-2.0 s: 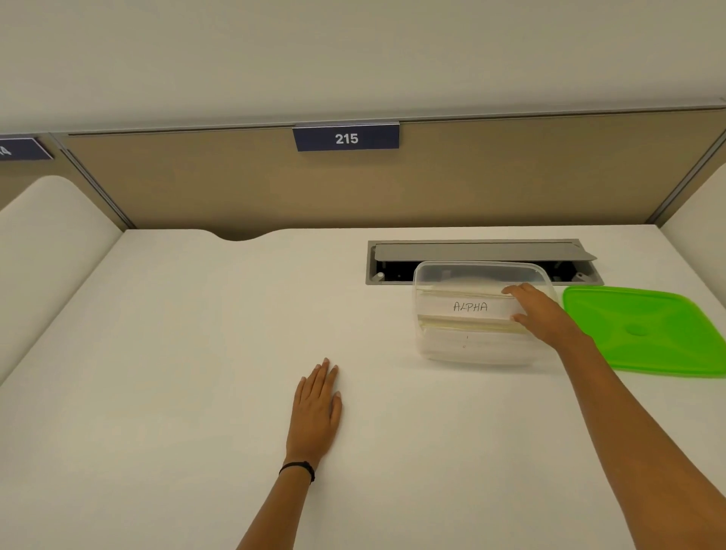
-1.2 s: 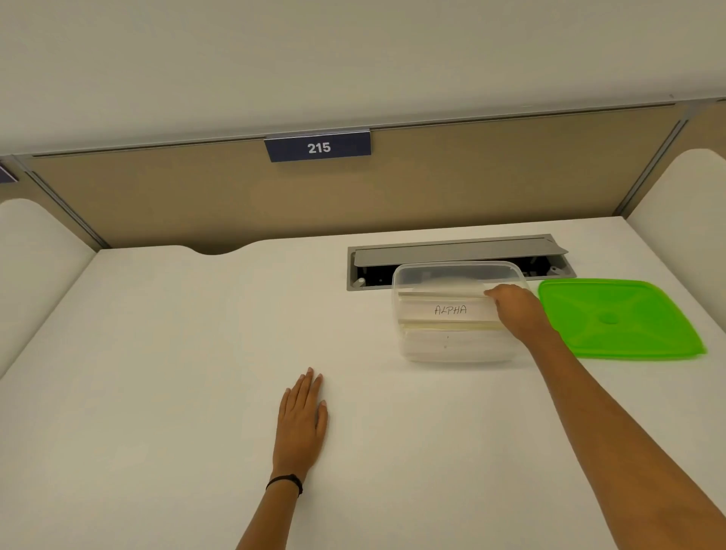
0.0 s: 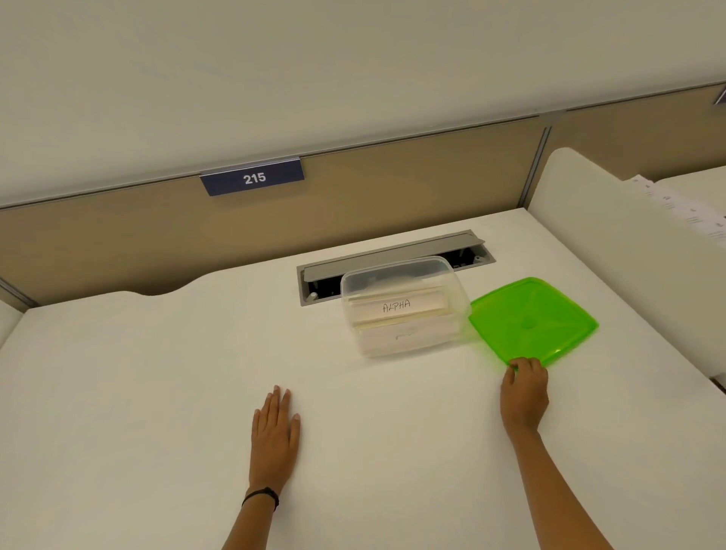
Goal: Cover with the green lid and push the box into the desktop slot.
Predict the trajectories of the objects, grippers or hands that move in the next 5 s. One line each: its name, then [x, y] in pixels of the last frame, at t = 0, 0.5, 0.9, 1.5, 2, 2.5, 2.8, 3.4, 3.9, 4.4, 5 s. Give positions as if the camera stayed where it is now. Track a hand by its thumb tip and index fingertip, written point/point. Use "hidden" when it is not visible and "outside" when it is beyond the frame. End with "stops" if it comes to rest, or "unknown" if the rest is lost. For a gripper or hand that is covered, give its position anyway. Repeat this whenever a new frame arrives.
green plastic lid: [531, 322] [546, 345] [488, 299] [325, 346] [370, 343] [412, 298] [408, 289] stops
left hand: [295, 417]/[285, 391] [301, 448]/[296, 423] [325, 407]/[331, 382] [304, 392]/[248, 358] [313, 395]/[304, 376] [351, 328]/[344, 318] [352, 312]/[344, 307] [346, 306]/[342, 304] [353, 308]/[346, 304] [351, 316]/[348, 308] [352, 323]/[348, 312]
right hand: [515, 374]/[511, 370] [543, 391]/[543, 385] [509, 371]/[510, 366] [436, 394]/[431, 361] [470, 351]/[464, 347] [493, 313]/[488, 307] [479, 299]/[475, 298] [471, 299]/[466, 301] [473, 299]/[465, 310] [473, 302]/[470, 296] [471, 307]/[468, 305]

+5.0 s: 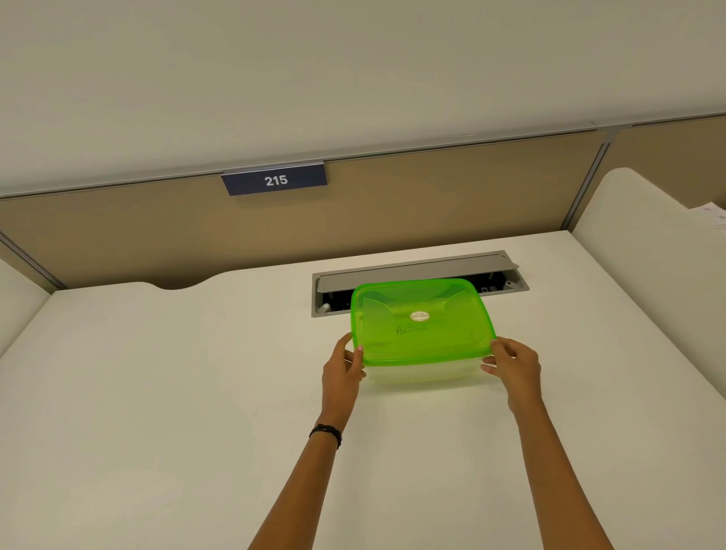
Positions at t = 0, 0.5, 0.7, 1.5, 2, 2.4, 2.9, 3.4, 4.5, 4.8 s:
left hand: [359, 347]/[356, 333] [361, 344]/[357, 336] [360, 345]/[357, 337] [362, 300]/[353, 293] [360, 298]/[357, 296] [355, 298]/[357, 300] [356, 298]/[359, 324] [354, 299]/[356, 319] [342, 301]/[352, 315] [343, 300]/[350, 311]
right hand: [494, 343]/[491, 339] [491, 345]/[487, 343] [491, 346]/[487, 344] [493, 354]/[489, 350] [460, 302]/[456, 286] [452, 299]/[450, 284] [452, 299]/[450, 284] [452, 300]/[450, 284] [345, 287]/[356, 303] [343, 285]/[356, 303]

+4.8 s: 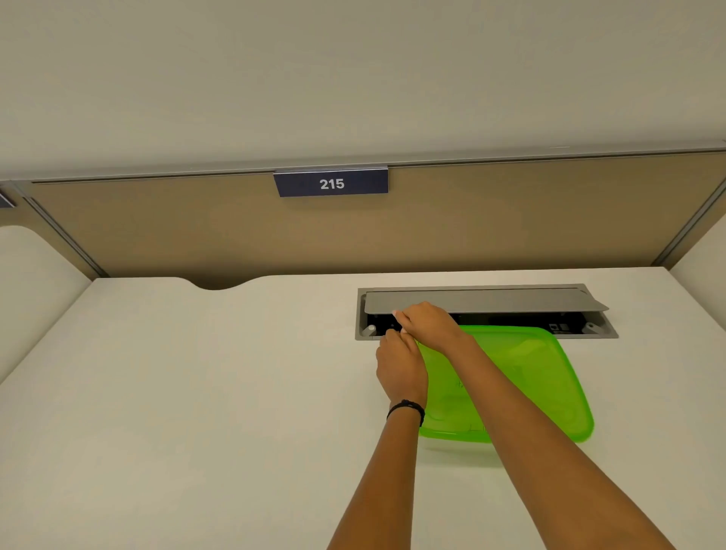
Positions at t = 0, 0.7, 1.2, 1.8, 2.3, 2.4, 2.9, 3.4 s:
left hand: [399, 331]/[405, 344] [404, 331]/[410, 346] [404, 330]/[409, 347] [404, 330]/[410, 347] [402, 331]/[408, 337] [401, 334]/[406, 337] [403, 338]/[406, 325] [498, 429]/[487, 401]
right hand: [398, 311]/[411, 334] [396, 308]/[405, 324] [437, 298]/[440, 315] [560, 324]/[562, 349] [555, 314]/[556, 332] [557, 313]/[554, 334] [575, 369]/[579, 395] [582, 369]/[582, 395]

